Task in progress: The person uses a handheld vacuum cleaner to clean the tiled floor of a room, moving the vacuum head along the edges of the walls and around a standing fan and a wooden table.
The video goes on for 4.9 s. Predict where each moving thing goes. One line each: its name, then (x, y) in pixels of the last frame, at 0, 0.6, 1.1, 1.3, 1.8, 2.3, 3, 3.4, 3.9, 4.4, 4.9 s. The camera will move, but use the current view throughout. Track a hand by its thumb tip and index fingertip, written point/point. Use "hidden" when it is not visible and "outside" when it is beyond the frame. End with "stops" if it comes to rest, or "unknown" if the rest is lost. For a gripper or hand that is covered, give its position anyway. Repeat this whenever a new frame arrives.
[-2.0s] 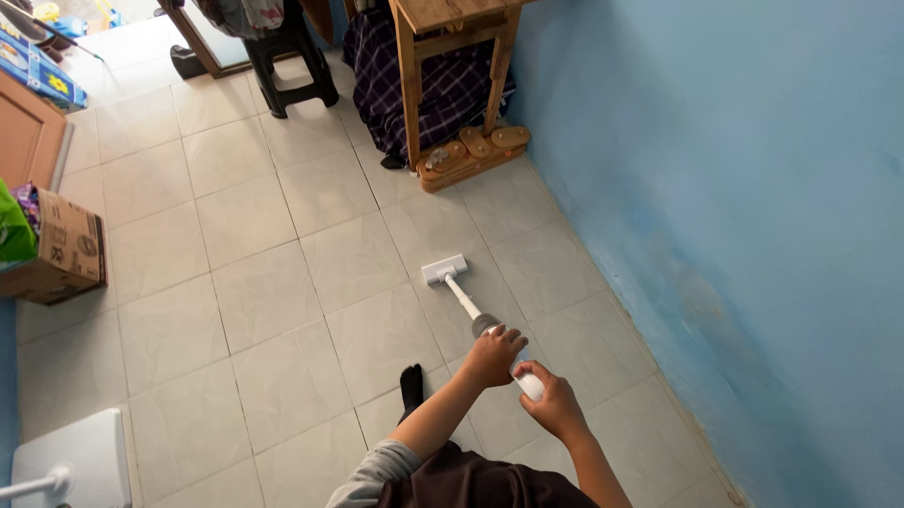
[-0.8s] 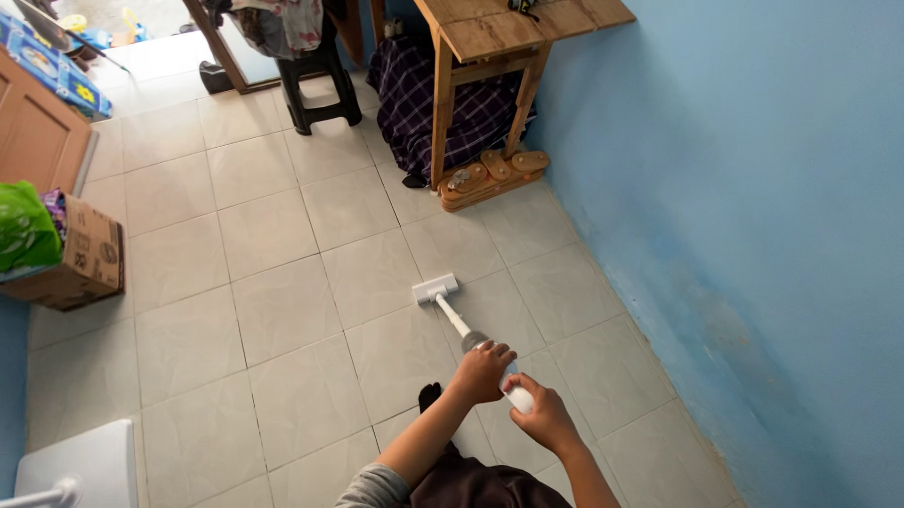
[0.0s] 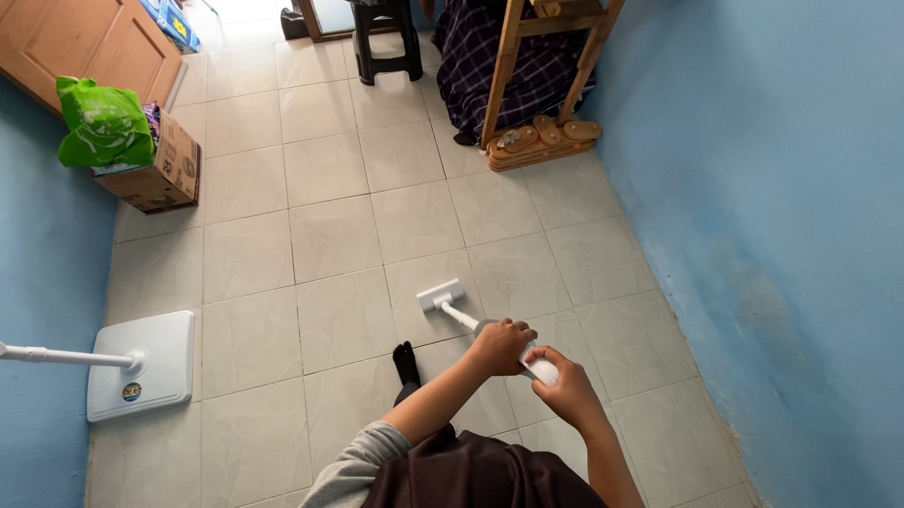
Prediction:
white stick vacuum cleaner: (480, 327) (424, 234) (385, 185) (383, 195) (392, 272) (385, 349) (277, 271) (225, 230) (227, 252) (262, 342) (252, 337)
left hand: (526, 372)/(529, 339) (452, 283)/(463, 257) (408, 234)/(419, 210) (409, 244)/(419, 219) (427, 313)/(435, 286) (444, 368)/(438, 345) (322, 302)/(324, 275) (275, 264)/(269, 239) (275, 283)/(273, 255) (324, 350)/(319, 323) (306, 346)/(304, 319)
right hand: (537, 385)/(529, 365) (456, 286)/(452, 272) (406, 230)/(404, 218) (407, 241)/(403, 230) (434, 321)/(428, 308) (449, 379)/(439, 364) (319, 311)/(310, 298) (257, 268)/(248, 256) (268, 289)/(255, 278) (320, 363)/(301, 352) (305, 359)/(288, 347)

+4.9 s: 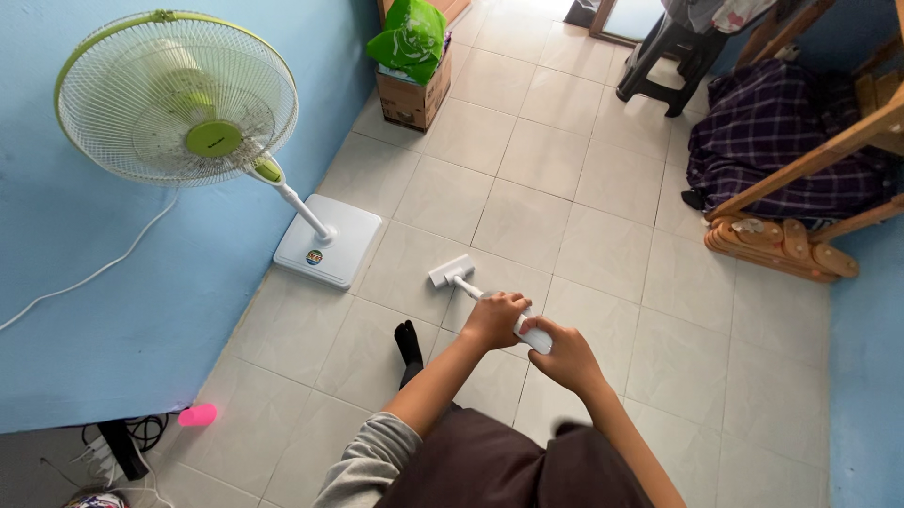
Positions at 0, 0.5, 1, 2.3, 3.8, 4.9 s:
white stick vacuum cleaner: (487, 299) (413, 192) (372, 144) (560, 387) (619, 281) outside
left hand: (517, 330)/(526, 306) (444, 230)/(446, 205) (396, 186)/(399, 165) (582, 422)/(606, 400) (606, 333)/(636, 318) outside
right hand: (535, 352)/(525, 332) (448, 237)/(437, 221) (399, 189)/(386, 174) (594, 442)/(593, 420) (617, 349)/(623, 333) outside

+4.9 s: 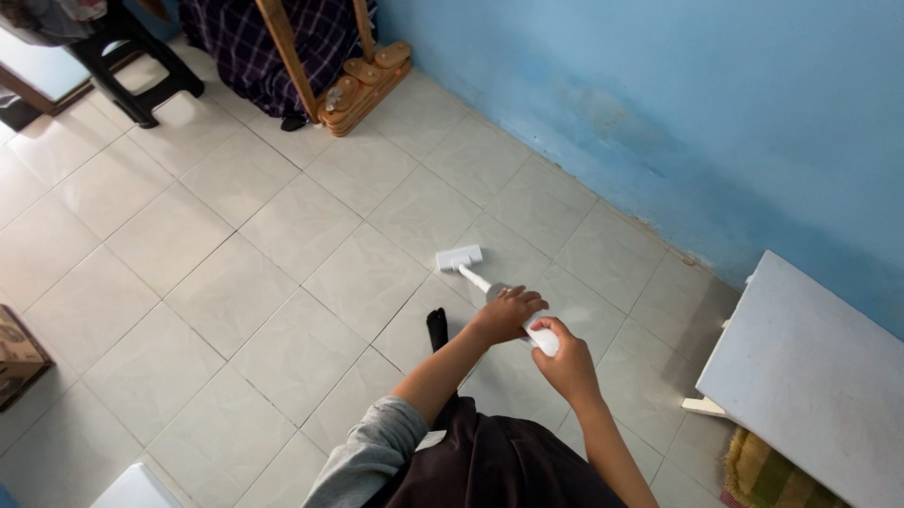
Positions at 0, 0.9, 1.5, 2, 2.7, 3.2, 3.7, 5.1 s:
white stick vacuum cleaner: (496, 294) (471, 160) (548, 233) (632, 300) (598, 209) (587, 225) (572, 329) (639, 269)
left hand: (530, 339)/(545, 307) (487, 207)/(495, 181) (563, 279)/(576, 249) (652, 342)/(670, 316) (591, 264)/(612, 246) (572, 280)/(598, 267) (572, 382)/(596, 368) (604, 317)/(638, 305)
right hand: (539, 350)/(536, 329) (493, 212)/(491, 195) (584, 286)/(581, 268) (682, 349)/(681, 326) (607, 259)/(611, 244) (584, 281)/(595, 252) (577, 399)/(589, 365) (610, 325)/(638, 304)

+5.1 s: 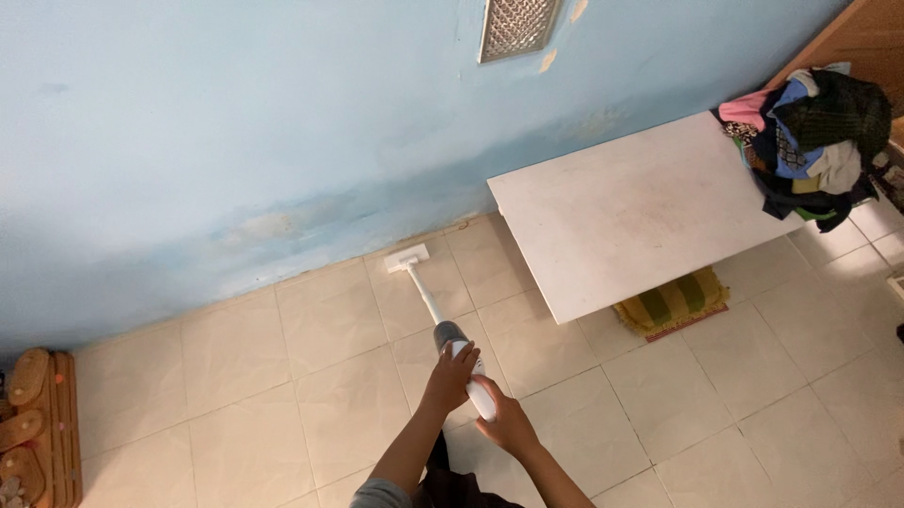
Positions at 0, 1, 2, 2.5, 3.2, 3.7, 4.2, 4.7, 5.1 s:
white stick vacuum cleaner: (446, 333) outside (470, 363) (475, 380) outside (529, 506) (486, 390) (521, 406) (630, 471)
left hand: (469, 385)/(477, 349) outside (498, 411)/(503, 376) (503, 430)/(506, 392) outside outside (520, 437)/(522, 403) (555, 447)/(554, 410) (674, 498)/(670, 462)
right hand: (477, 418)/(475, 374) outside (507, 448)/(494, 418) (513, 466)/(499, 435) outside outside (535, 474)/(521, 449) (582, 483)/(562, 461) outside

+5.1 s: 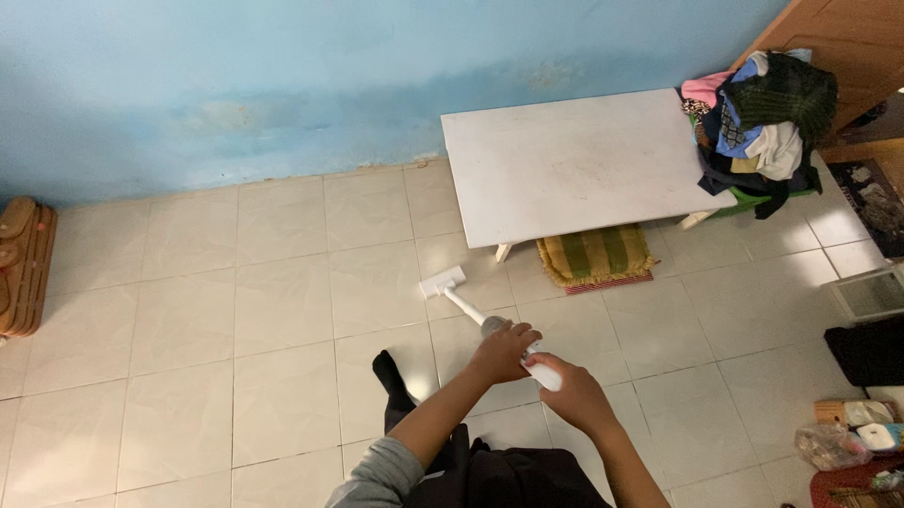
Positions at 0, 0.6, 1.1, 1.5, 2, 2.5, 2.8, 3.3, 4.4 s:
white stick vacuum cleaner: (492, 327) (509, 325) (508, 339) (490, 323) (457, 232) (457, 215) (450, 200) (458, 170) (492, 179)
left hand: (533, 367)/(538, 337) (538, 380)/(548, 349) (535, 392)/(546, 361) (518, 365)/(529, 337) (482, 279)/(488, 250) (500, 247)/(502, 223) (494, 226)/(492, 202) (495, 196)/(485, 173) (545, 174)/(519, 165)
right hand: (544, 391)/(526, 365) (546, 403)/(538, 374) (545, 420)/(535, 388) (533, 391)/(519, 363) (491, 285)/(479, 266) (512, 246)/(493, 231) (505, 230)/(485, 215) (513, 188)/(493, 178) (571, 149)/(544, 152)

